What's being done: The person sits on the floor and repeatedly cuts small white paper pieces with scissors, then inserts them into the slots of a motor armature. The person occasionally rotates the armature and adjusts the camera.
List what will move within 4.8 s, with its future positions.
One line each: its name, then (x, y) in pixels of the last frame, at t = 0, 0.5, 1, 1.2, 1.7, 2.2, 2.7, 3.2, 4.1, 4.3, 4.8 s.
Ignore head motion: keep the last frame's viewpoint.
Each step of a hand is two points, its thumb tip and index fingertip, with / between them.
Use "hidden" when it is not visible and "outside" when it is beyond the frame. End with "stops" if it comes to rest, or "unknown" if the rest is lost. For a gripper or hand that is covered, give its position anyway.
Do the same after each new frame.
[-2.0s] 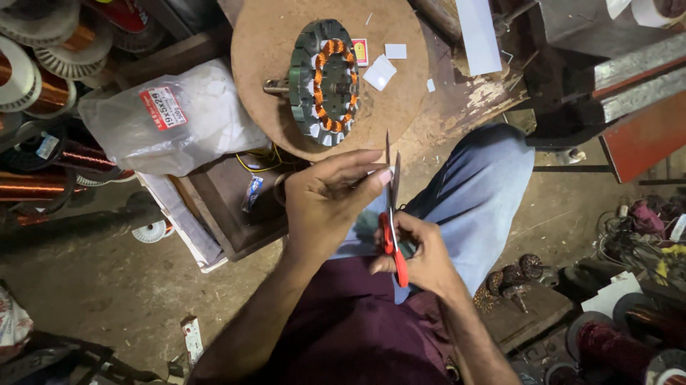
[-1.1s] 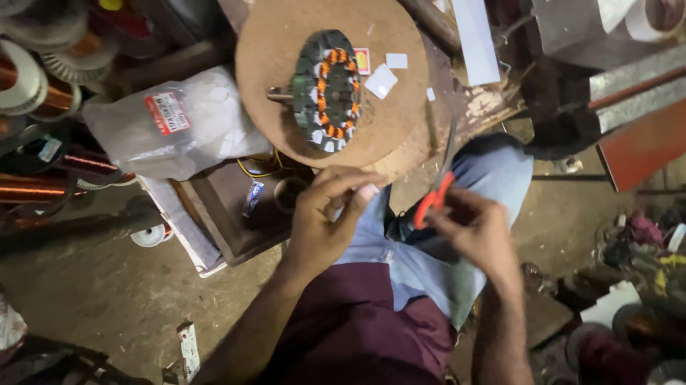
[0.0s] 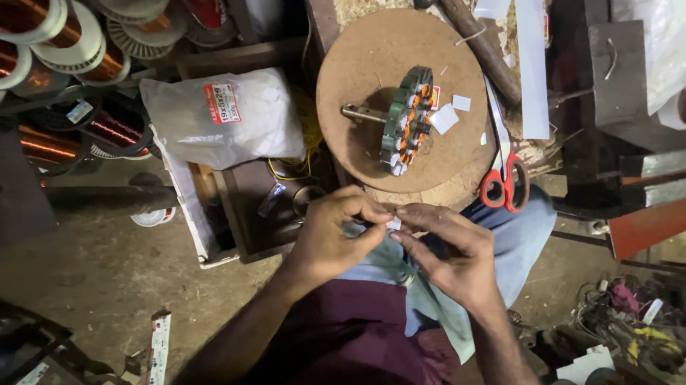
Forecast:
green motor armature with copper windings: (407, 120) (406, 114) (405, 106) (407, 104) (406, 106) (408, 109) (407, 109) (406, 117) (407, 124) stops
small white paper piece: (393, 224) (403, 139) hidden hidden hidden (402, 118) (404, 118) hidden hidden hidden hidden
small white paper piece: (446, 118) (446, 118) (446, 118) (446, 118) (446, 118) (446, 118) (446, 118) (446, 118) (438, 184) (422, 217) (402, 211)
left hand: (386, 228)/(383, 221) (390, 170)/(371, 130) (398, 159)/(382, 112) (400, 159)/(384, 111) (398, 160)/(384, 114) (397, 160)/(385, 113) (399, 160)/(384, 116) (400, 160)/(385, 114) (415, 231)/(414, 200) (419, 221)/(425, 198) (407, 217)/(408, 204)
right hand: (402, 238)/(404, 219) (410, 155)/(417, 134) (410, 125)/(399, 108) (418, 122)/(400, 104) (419, 128)/(399, 105) (417, 121)/(418, 104) (408, 124)/(413, 112) (471, 126)/(478, 110) (456, 181)/(467, 181) (435, 226)/(448, 217) (505, 195)/(524, 178)

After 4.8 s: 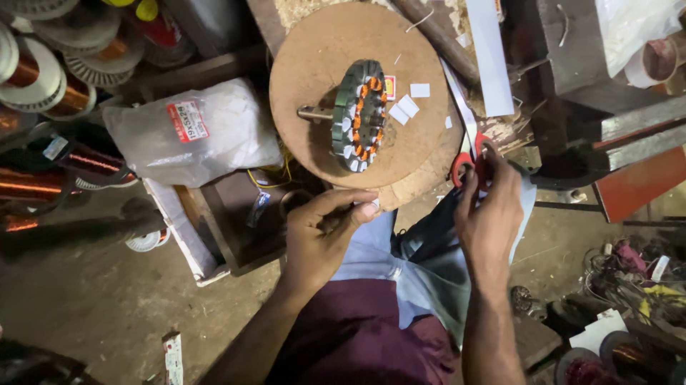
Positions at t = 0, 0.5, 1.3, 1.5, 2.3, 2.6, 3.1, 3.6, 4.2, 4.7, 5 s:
red-handled scissors: (473, 137) (442, 219) (400, 246) (399, 246) (471, 133) stops
small white paper piece: (372, 203) (384, 201) (393, 199) (394, 199) (396, 218) (390, 212) (365, 213) (364, 113) (335, 94) (332, 100) (342, 92)
left hand: (370, 210)/(370, 196) (385, 206)/(384, 191) (391, 207)/(390, 189) (391, 207)/(389, 189) (389, 222)/(389, 202) (379, 220)/(383, 204) (357, 218)/(353, 213) (331, 149)/(313, 109) (341, 130)/(329, 83) stops
right hand: (470, 174)/(486, 155) (420, 233)/(436, 221) (372, 289)/(392, 264) (374, 289)/(393, 267) (463, 177)/(464, 157) (401, 222)/(403, 203) (376, 228)/(374, 210) (373, 127)/(379, 106) (347, 88)/(351, 73) (347, 98)/(348, 67) (355, 91)/(358, 75)

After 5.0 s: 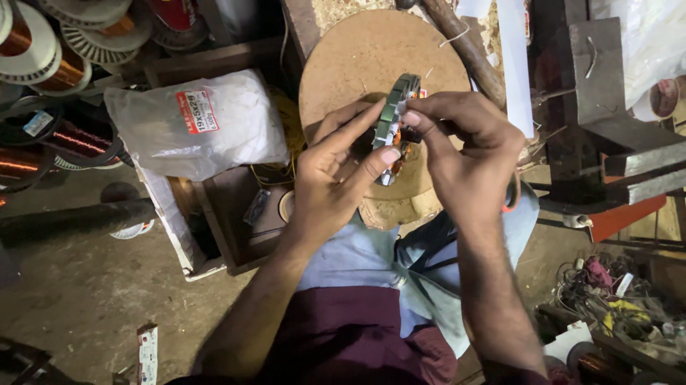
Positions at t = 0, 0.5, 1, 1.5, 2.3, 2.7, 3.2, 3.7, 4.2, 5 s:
red-handled scissors: (512, 192) (512, 192) (512, 192) (512, 192) (512, 192) (512, 192) (512, 192) (512, 192) (512, 192) (516, 170)
small white paper piece: (435, 124) (435, 124) (434, 119) (455, 141) (427, 190) (440, 122) (451, 139) (454, 139) (412, 207) (412, 228)
left hand: (391, 156)/(383, 105) (390, 152)/(384, 107) (395, 160)/(367, 106) (440, 216)/(436, 183) (433, 208)/(435, 183) (426, 224)/(427, 201) (426, 226)/(428, 203) (427, 231)/(429, 207) (421, 224)/(414, 194) (423, 248)/(420, 234)
right hand: (409, 114)/(416, 100) (472, 111)/(478, 96) (441, 134)/(452, 118) (471, 155)/(474, 146) (448, 195)/(452, 185) (460, 131)/(466, 124) (469, 145)/(474, 141) (473, 149)/(477, 141) (434, 208)/(436, 196) (503, 175)/(517, 160)

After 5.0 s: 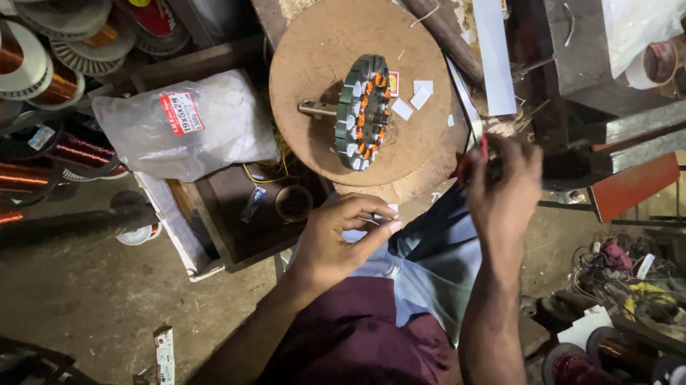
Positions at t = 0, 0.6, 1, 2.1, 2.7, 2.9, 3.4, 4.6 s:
red-handled scissors: (478, 139) (468, 184) (433, 236) (417, 252) (433, 79) stops
small white paper piece: (390, 211) (390, 209) (402, 203) (408, 202) (402, 216) (401, 213) (374, 223) (369, 119)
left hand: (393, 227)/(390, 213) (393, 216)/(393, 199) (402, 211)/(403, 193) (403, 211)/(403, 191) (398, 220)/(397, 204) (393, 222)/(396, 206) (369, 227)/(368, 218) (342, 175)/(315, 101)
right hand: (479, 150)/(491, 132) (457, 213)/(463, 198) (401, 273)/(408, 246) (387, 279)/(403, 267) (447, 196)/(451, 180) (412, 217)/(413, 201) (390, 233)/(386, 220) (378, 131)/(384, 113)

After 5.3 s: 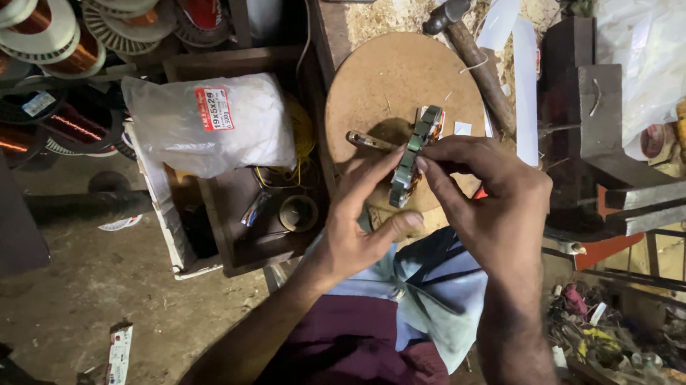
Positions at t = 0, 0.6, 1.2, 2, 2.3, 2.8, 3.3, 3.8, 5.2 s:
red-handled scissors: (488, 130) (488, 130) (488, 130) (488, 130) (488, 130) (513, 185) (503, 199) (446, 268) (490, 177)
small white paper piece: hidden hidden hidden (432, 186) (446, 211) (427, 245) (432, 239) (438, 242) (430, 252)
left hand: (412, 214)/(396, 156) (415, 192)/(405, 143) (412, 192)/(402, 144) (387, 210)/(369, 173) (433, 252)/(428, 224) (439, 258)/(440, 235) (447, 253)/(446, 238) (452, 254)/(454, 237) (436, 262)/(436, 242)
right hand: (427, 163)/(433, 147) (436, 162)/(433, 140) (438, 163)/(442, 151) (442, 215)/(449, 191) (469, 217)/(467, 207) (494, 214)/(512, 200) (489, 237)/(499, 229) (417, 303)/(418, 282) (485, 248)/(493, 228)

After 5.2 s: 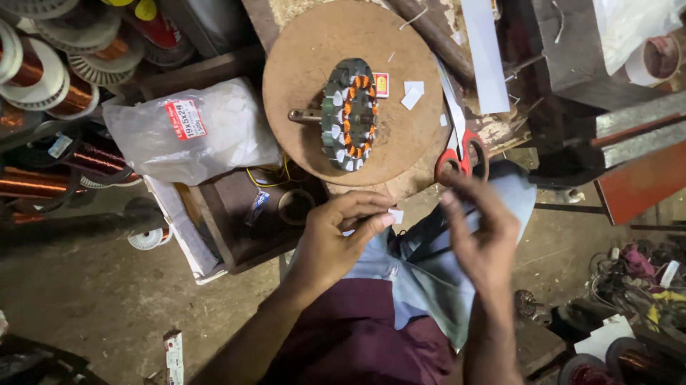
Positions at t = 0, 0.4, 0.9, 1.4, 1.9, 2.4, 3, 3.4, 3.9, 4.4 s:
small white paper piece: (396, 216) (386, 221) (354, 219) (372, 197) (376, 148) (334, 116) (335, 112) (336, 109) stops
left hand: (385, 222)/(386, 202) (377, 226)/(378, 213) (346, 224)/(344, 215) (327, 131)/(304, 76) (338, 164)/(315, 107) (344, 160)/(326, 111) (345, 160)/(326, 111) (346, 158)/(324, 108) (344, 158)/(318, 103) (347, 156)/(316, 98)
right hand: (441, 200)/(447, 177) (397, 232)/(399, 216) (364, 235)/(362, 216) (378, 210)/(383, 197) (382, 162)/(388, 144) (348, 119)/(341, 102) (349, 109)/(328, 99) (346, 110)/(333, 99) (352, 109)/(345, 93) (348, 112)/(336, 94)

